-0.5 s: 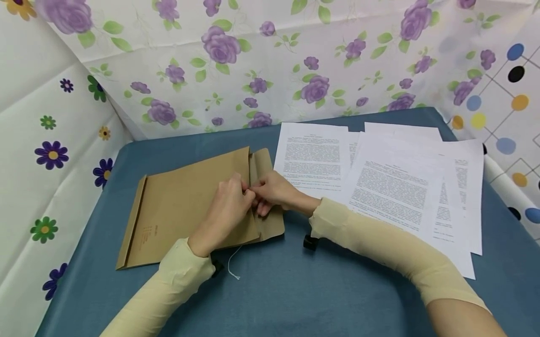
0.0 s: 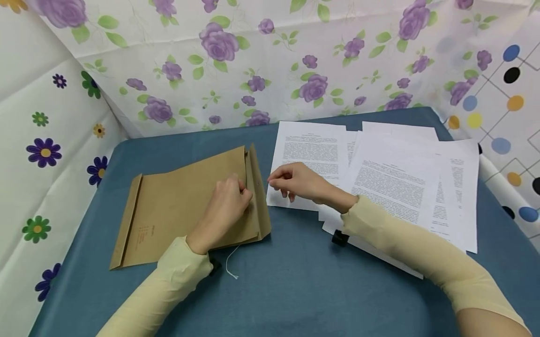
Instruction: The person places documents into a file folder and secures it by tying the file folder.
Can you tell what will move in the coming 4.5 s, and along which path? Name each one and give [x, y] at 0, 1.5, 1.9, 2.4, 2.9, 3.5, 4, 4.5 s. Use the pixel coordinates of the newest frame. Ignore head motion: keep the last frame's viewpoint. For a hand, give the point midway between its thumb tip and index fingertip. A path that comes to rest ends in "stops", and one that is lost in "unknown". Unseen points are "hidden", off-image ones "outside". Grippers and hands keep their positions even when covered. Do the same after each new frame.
right hand: [267, 183] [350, 163] [377, 160] [386, 163] [385, 166] [388, 165] [396, 161] [414, 151]

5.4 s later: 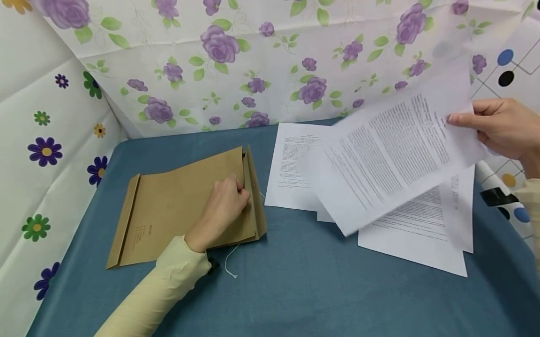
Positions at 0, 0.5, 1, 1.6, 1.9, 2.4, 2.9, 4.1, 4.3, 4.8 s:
printed white sheet: [393, 150] [354, 112] [322, 136] [319, 135] [321, 128] [317, 144] [313, 173] [300, 180] stops
right hand: [432, 118] [404, 104] [363, 122] [364, 119] [366, 118] [360, 129] [349, 149] [332, 162] [329, 161] [328, 159]

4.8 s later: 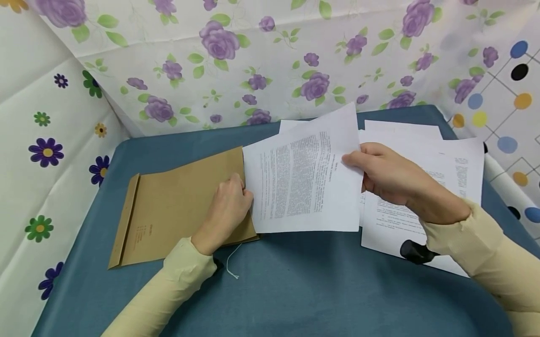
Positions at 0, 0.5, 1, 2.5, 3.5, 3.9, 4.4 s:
printed white sheet: [298, 179] [292, 181] [291, 179] [258, 187] [258, 189] stops
left hand: [240, 192] [246, 183] [246, 184] [240, 190] stops
right hand: [329, 159] [323, 161] [323, 164] [285, 179] [259, 188] [252, 187] [250, 190]

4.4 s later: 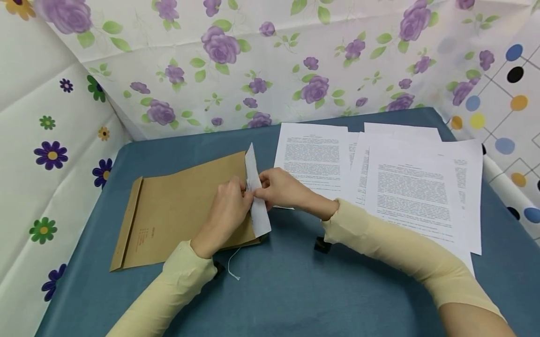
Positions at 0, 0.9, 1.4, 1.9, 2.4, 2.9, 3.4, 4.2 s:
printed white sheet: [256, 191] [258, 198] [256, 200] [251, 179] hidden hidden hidden hidden
right hand: [251, 191] [252, 196] [250, 198] [249, 197] [247, 192] [248, 187] [273, 180] [314, 172]

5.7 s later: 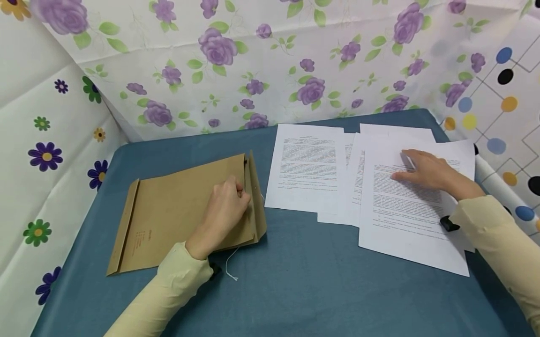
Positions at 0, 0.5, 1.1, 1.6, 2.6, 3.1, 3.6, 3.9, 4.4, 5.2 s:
printed white sheet: [409, 198] [406, 199] [406, 199] [409, 197] [428, 171] [404, 138] [341, 131] [322, 136] [314, 153] [311, 176]
right hand: [391, 163] [392, 163] [396, 160] [414, 154] [441, 120] [437, 93] [385, 108] [364, 116] [353, 128] [344, 147]

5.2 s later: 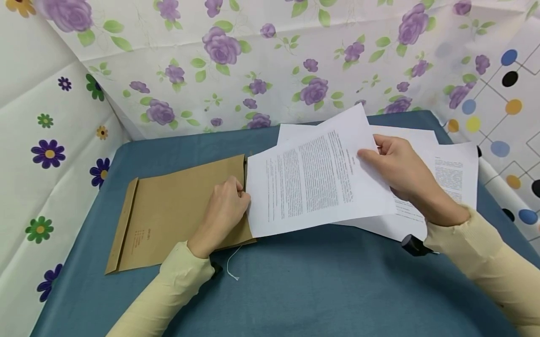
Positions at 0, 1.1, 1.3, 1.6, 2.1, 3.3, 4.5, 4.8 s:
printed white sheet: [314, 176] [302, 171] [305, 168] [301, 174] [277, 187] [262, 195] [256, 195] [258, 198]
right hand: [347, 148] [334, 145] [336, 143] [330, 149] [300, 167] [285, 181] [251, 191] [256, 195]

